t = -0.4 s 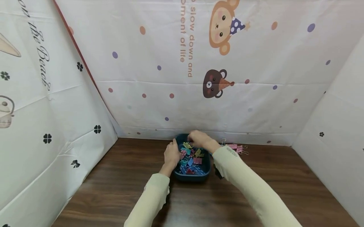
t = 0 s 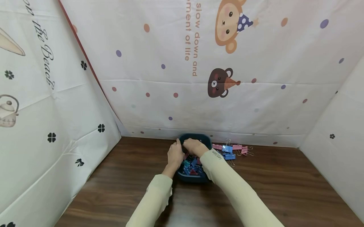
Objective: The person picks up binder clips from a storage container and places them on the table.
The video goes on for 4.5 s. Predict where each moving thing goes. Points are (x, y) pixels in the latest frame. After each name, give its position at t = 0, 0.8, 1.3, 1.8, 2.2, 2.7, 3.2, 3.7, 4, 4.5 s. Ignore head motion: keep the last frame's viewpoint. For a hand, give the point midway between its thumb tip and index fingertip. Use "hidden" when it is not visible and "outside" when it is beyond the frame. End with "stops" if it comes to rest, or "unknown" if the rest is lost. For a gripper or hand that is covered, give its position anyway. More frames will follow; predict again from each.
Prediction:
teal binder clip: hidden hidden (189, 149) (207, 151) (224, 153) (246, 156) (244, 157) (242, 158) stops
right hand: (188, 153) (189, 152) (191, 150) (195, 146) (217, 142) (245, 154) (241, 158) (239, 156) (227, 144) (194, 140)

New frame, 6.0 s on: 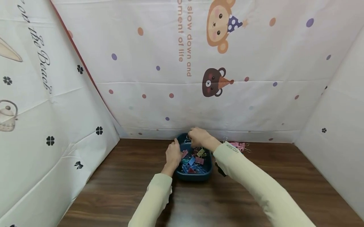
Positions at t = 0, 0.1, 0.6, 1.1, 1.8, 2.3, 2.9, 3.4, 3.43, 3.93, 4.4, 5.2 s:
yellow binder clip: (193, 143) (200, 141) (239, 132) (254, 153) (248, 157) stops
pink binder clip: hidden hidden hidden (198, 147) (198, 147) (198, 147) hidden hidden hidden hidden hidden (211, 134)
right hand: (193, 144) (197, 143) (241, 141) (254, 155) (250, 159) (244, 143) (205, 133) (195, 142) (195, 143) (194, 145) (193, 144) (214, 141)

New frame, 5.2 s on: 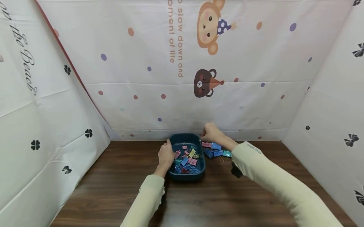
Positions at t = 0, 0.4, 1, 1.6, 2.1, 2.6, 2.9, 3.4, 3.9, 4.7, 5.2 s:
pink binder clip: (203, 134) (219, 147) (209, 159) (213, 160) stops
yellow binder clip: (192, 153) (192, 153) (192, 153) (192, 153) (192, 153) hidden hidden hidden hidden (222, 159) (222, 158)
right hand: (206, 141) (219, 155) (210, 162) (213, 160) (190, 144) (189, 157) (189, 156) (190, 150) (210, 149) (225, 159) (224, 155)

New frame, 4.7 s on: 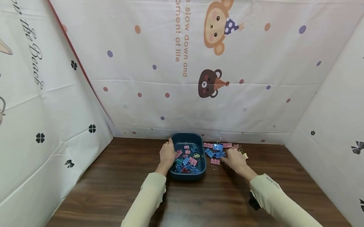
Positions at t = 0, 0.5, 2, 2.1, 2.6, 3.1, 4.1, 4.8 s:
blue binder clip: (186, 161) (186, 161) hidden hidden hidden (202, 150) (235, 163) (233, 165)
right hand: (226, 161) (226, 156) (180, 165) (180, 165) (185, 163) (199, 153) (236, 168) (232, 161)

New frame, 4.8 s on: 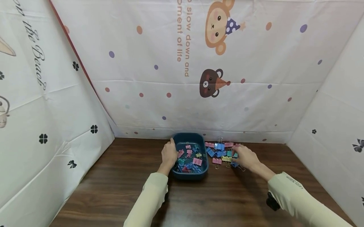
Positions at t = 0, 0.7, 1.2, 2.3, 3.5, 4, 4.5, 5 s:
pink binder clip: (180, 153) (180, 153) hidden (186, 144) (251, 162) (247, 164) stops
right hand: (234, 160) (191, 144) (179, 157) (187, 152) (253, 163) (249, 166) (239, 148) (196, 146)

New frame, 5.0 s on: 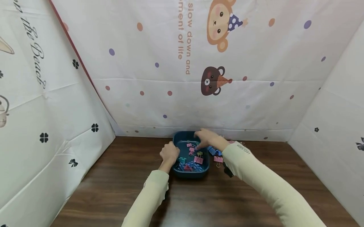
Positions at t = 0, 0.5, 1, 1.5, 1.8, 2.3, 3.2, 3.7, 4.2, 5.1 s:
pink binder clip: (198, 160) (198, 160) (198, 160) (199, 160) (198, 159) (202, 144) (255, 150) (254, 155) stops
right hand: (197, 145) (195, 161) (196, 162) (197, 163) (196, 161) (204, 148) (259, 150) (258, 158) (252, 144) (189, 161)

